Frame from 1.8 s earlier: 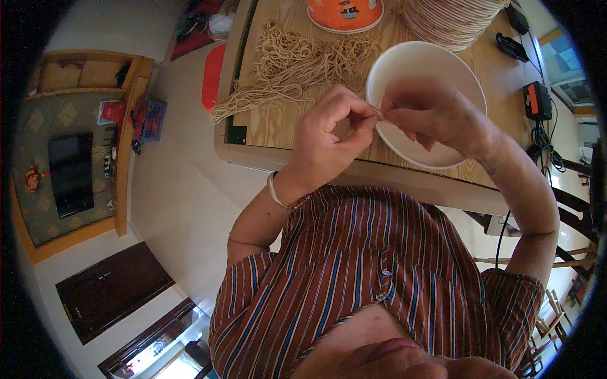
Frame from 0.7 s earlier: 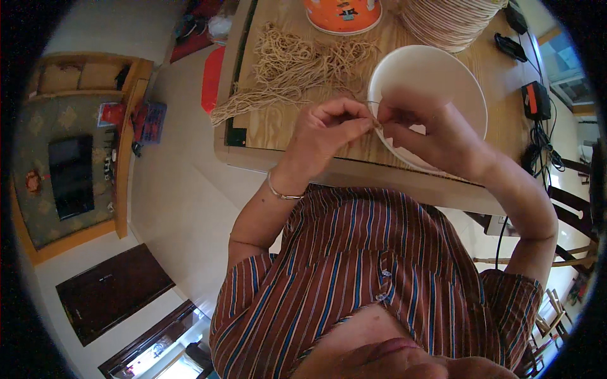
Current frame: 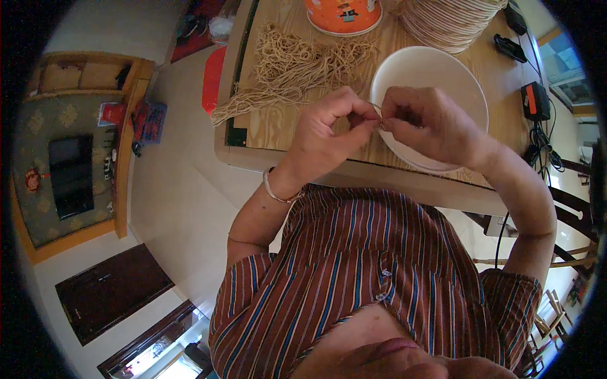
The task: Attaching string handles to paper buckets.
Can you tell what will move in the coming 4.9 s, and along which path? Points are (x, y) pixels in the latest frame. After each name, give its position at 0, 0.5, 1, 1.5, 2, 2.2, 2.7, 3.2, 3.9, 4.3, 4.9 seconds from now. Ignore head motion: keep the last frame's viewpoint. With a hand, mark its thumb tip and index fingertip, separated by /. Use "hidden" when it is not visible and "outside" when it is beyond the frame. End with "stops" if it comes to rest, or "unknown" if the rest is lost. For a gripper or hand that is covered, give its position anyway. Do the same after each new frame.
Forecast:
right hand: (388, 124)/(393, 123) (388, 127)/(395, 133) (392, 131)/(390, 129) (396, 134)/(395, 115) (395, 128)/(397, 117) (393, 120)/(393, 124) (392, 123)/(395, 129) (395, 130)/(389, 117) (397, 128)/(398, 116) (394, 115)/(394, 119) (394, 125)/(396, 120)

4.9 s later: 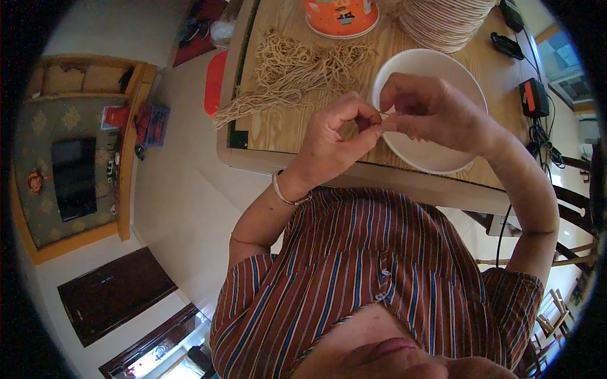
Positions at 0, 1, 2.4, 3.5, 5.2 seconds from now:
white-lined paper bucket: (430, 112) (433, 112) (436, 113) (438, 115) (422, 100)
tan string handle: (383, 116) (384, 123) (384, 107) (375, 116) (440, 89)
left hand: (378, 130)/(376, 126) (374, 131)/(371, 124) (380, 126)/(377, 118) (376, 132)/(369, 104) (398, 172)/(414, 155)
right hand: (391, 124)/(393, 119) (402, 122)/(401, 112) (389, 115)/(389, 100) (378, 116)/(366, 103) (450, 15)/(439, 16)

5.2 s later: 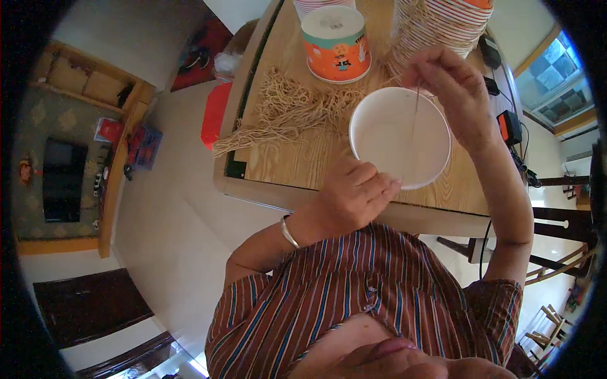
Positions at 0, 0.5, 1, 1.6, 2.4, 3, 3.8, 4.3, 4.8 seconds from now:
white-lined paper bucket: (400, 138) (403, 145) (419, 144) stops
tan string handle: (414, 128) (451, 104) (430, 116) (435, 141) (405, 145) (416, 141) (419, 144) (414, 148) (407, 147)
left hand: (380, 201)/(393, 185) (419, 212)/(428, 193) (375, 84)/(366, 51) (377, 93)/(384, 85) (384, 105)/(390, 94) (373, 63)/(375, 81) (395, 103)/(393, 110) (392, 113)/(391, 110) (382, 102)/(373, 103)
right hand: (424, 66)/(416, 67) outside (411, 17)/(406, 53) (430, 78)/(423, 72) (400, 111)/(400, 99) (416, 108)/(417, 111) (412, 115)/(417, 112) (414, 118)/(417, 116) (415, 120)/(416, 120)

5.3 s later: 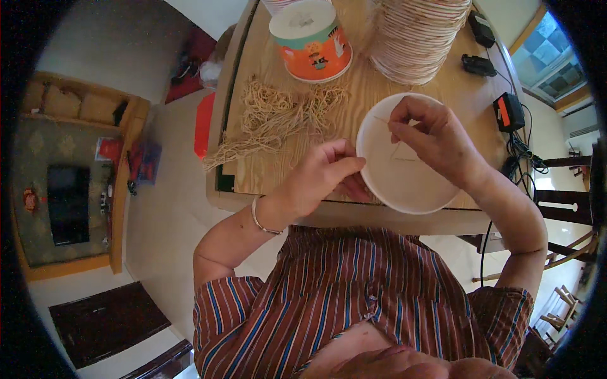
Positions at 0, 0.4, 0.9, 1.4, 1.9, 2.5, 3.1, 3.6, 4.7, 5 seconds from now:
left hand: (363, 158)/(366, 166) (372, 174)/(377, 175) (352, 156)/(350, 135) (354, 153)/(355, 132) (353, 153)/(355, 136) (352, 152)/(356, 143) (337, 133)/(343, 126) (369, 151)/(361, 148) (345, 140)/(347, 130) (350, 149)/(351, 138)
right hand: (395, 128)/(397, 131) (392, 149)/(392, 150) (386, 149)/(387, 155) (385, 153)/(384, 156) (384, 151)/(383, 156) (383, 150)/(384, 155) (389, 149)/(390, 156) (386, 158)/(387, 159) (381, 148)/(384, 150) (381, 148)/(384, 149)

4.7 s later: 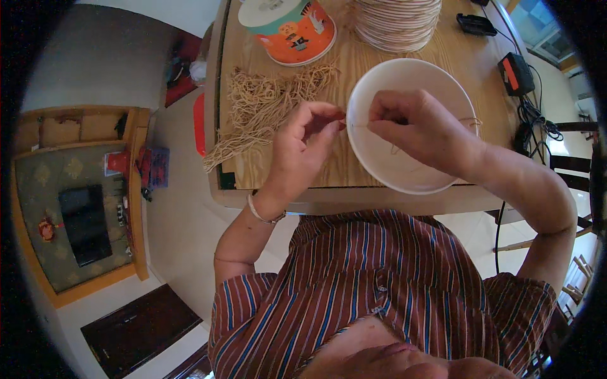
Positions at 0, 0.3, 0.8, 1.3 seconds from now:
left hand: (334, 124)/(335, 113) (342, 132)/(341, 120) (344, 134)/(343, 121) (346, 134)/(345, 123)

